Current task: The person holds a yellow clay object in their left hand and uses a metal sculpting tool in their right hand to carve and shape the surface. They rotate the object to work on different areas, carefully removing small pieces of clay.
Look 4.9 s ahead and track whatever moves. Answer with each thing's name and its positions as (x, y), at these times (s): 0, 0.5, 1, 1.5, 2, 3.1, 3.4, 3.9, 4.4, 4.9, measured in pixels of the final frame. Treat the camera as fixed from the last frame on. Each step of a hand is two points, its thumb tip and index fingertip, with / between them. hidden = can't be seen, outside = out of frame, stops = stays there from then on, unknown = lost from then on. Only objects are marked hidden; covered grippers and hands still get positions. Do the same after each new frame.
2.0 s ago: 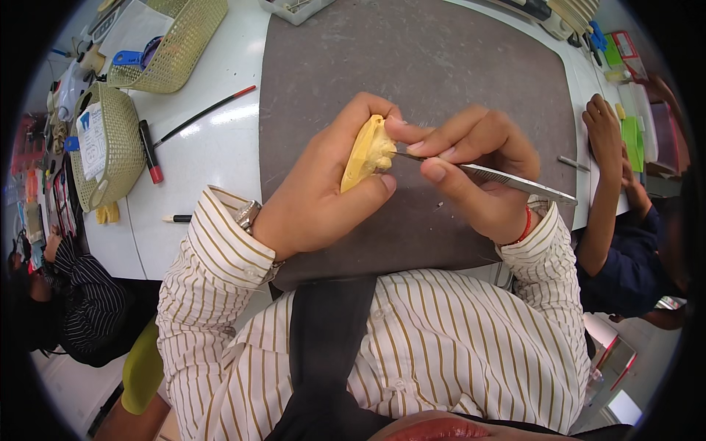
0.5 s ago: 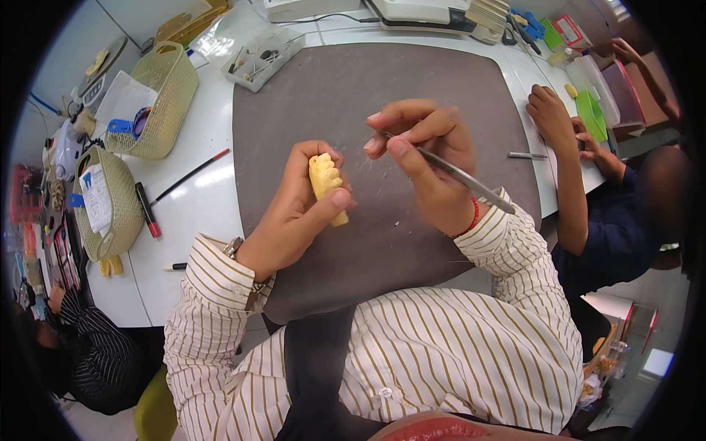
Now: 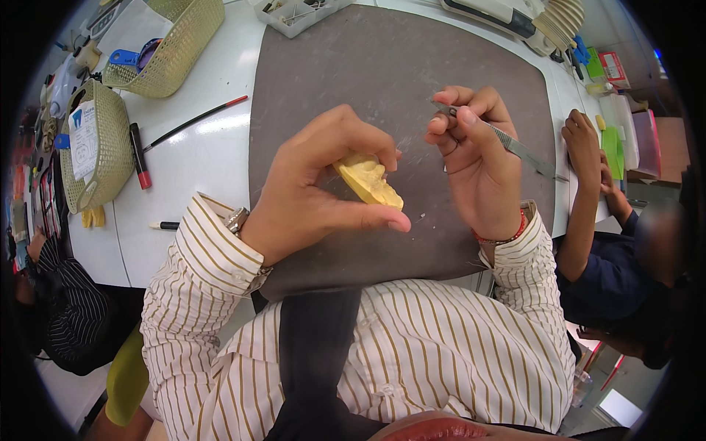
yellow dental model: (370, 182) (376, 160) (383, 181) (390, 179) (391, 178) (389, 182) stops
metal sculpting scalpel: (503, 139) (467, 118) (472, 162) (483, 168) (483, 173) (484, 177) stops
left hand: (394, 232)/(379, 151) (392, 190)/(378, 138) (383, 209)/(384, 157) (386, 203)/(390, 158) (393, 202)/(391, 162) (382, 203)/(387, 164) stops
right hand: (475, 114)/(468, 112) (452, 105)/(443, 104) (426, 168)/(444, 150) (437, 172)/(458, 160) (430, 176)/(454, 168) stops

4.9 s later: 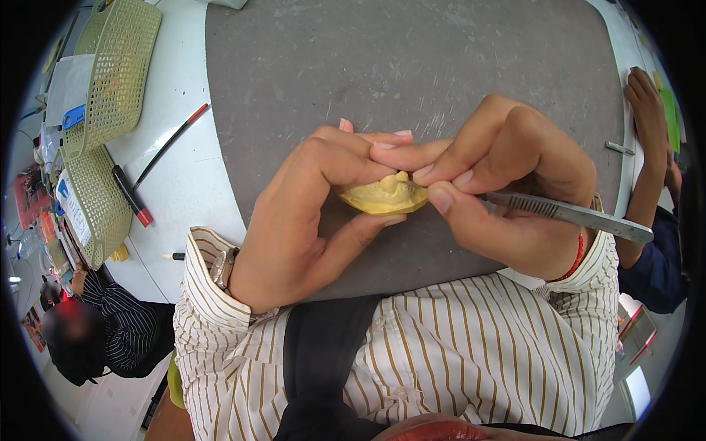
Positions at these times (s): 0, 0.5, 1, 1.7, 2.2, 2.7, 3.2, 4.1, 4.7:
yellow dental model: (383, 195) (383, 195) (383, 196) (383, 195) (384, 194) (375, 158) (347, 160) (355, 149) (346, 173)
metal sculpting scalpel: (529, 204) (529, 201) (530, 204) (530, 201) (533, 202) (539, 159) (539, 144) (512, 180) (498, 200)
right hand: (438, 191)/(480, 191) (439, 192)/(480, 188) (438, 191)/(479, 186) (439, 190)/(481, 186) (441, 191)/(480, 190) (458, 148)/(488, 136) (477, 123)/(491, 116) (427, 174)/(452, 157) (420, 189)/(448, 186)

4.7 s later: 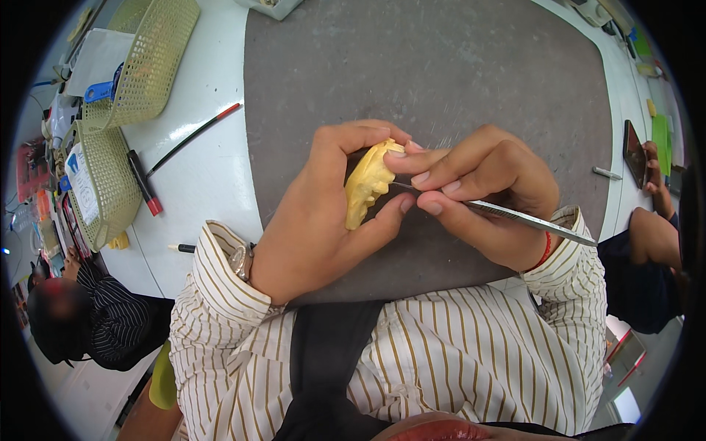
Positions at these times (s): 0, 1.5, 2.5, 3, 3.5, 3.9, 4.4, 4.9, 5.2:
metal sculpting scalpel: (495, 209) (491, 199) (493, 201) (492, 196) (492, 195) (491, 196) (493, 196) (491, 203) (492, 207)
right hand: (432, 199)/(457, 196) (426, 194)/(452, 187) (425, 192)/(449, 190) (424, 193)/(449, 185) (424, 192)/(449, 183) (424, 191)/(450, 184) (425, 195)/(451, 187) (423, 200)/(452, 192) (429, 196)/(451, 193)

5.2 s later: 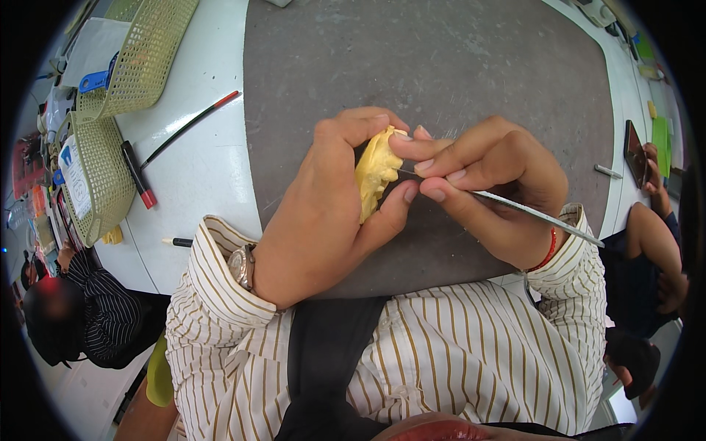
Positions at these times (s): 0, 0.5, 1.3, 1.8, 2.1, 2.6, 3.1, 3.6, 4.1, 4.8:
metal sculpting scalpel: (503, 201) (501, 197) (502, 201) (508, 204) (512, 203) (513, 205) (514, 213) (507, 229) (508, 202) (505, 202)
left hand: (408, 186)/(386, 126) (396, 176)/(384, 125) unknown
right hand: (438, 188)/(463, 185) (435, 192)/(459, 186) (436, 193)/(461, 185) (439, 197)/(467, 191) (440, 200)/(465, 190) (442, 198)/(470, 190) (442, 201)/(468, 198) (442, 206)/(466, 203) (443, 192)/(467, 187) (439, 196)/(463, 186)

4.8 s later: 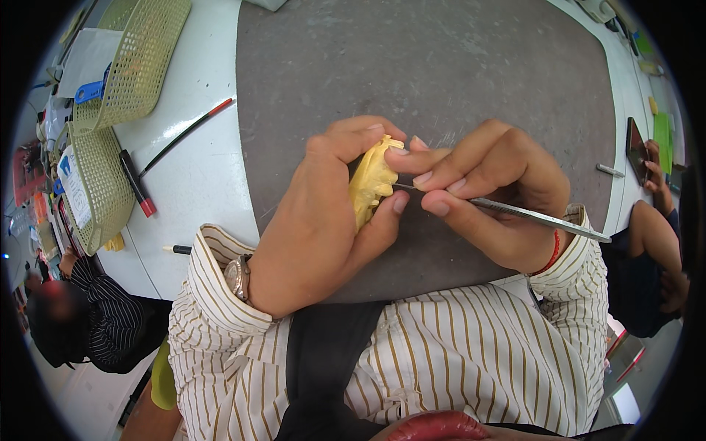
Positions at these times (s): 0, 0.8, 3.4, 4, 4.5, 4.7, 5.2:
metal sculpting scalpel: (503, 208) (502, 225) (505, 213) (506, 210) (504, 218) (504, 212) (501, 212)

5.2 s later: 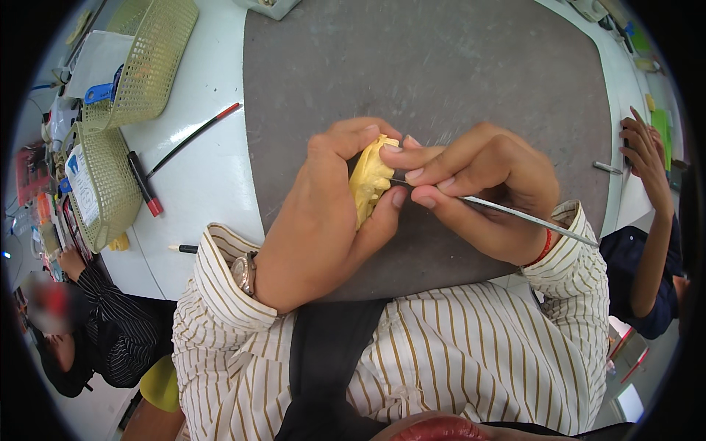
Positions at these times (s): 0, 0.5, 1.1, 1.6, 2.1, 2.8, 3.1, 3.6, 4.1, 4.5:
yellow dental model: (371, 178) (373, 170) (368, 143) (378, 142) (385, 149) (375, 130) (377, 136) (387, 153) stops
metal sculpting scalpel: (496, 207) (512, 183) (513, 125) (535, 104) (504, 89) (522, 150) (515, 151) (518, 161) (519, 169) (514, 161)
left hand: (393, 190)/(377, 133) (390, 184)/(374, 128) (387, 145)/(378, 110) (408, 148)/(411, 103) (413, 152)/(416, 107) (414, 168)/(398, 91) (419, 178)/(393, 104) (428, 184)/(408, 111) (428, 187)/(417, 119) (428, 184)/(416, 118)
right hand: (429, 195)/(450, 188) (439, 173)/(461, 161) (441, 86)/(454, 86) (467, 60)/(474, 65) (431, 77)/(442, 77) (438, 138)/(453, 127) (430, 150)/(441, 141) (435, 164)/(452, 157) (440, 172)/(459, 165) (434, 163)/(455, 159)

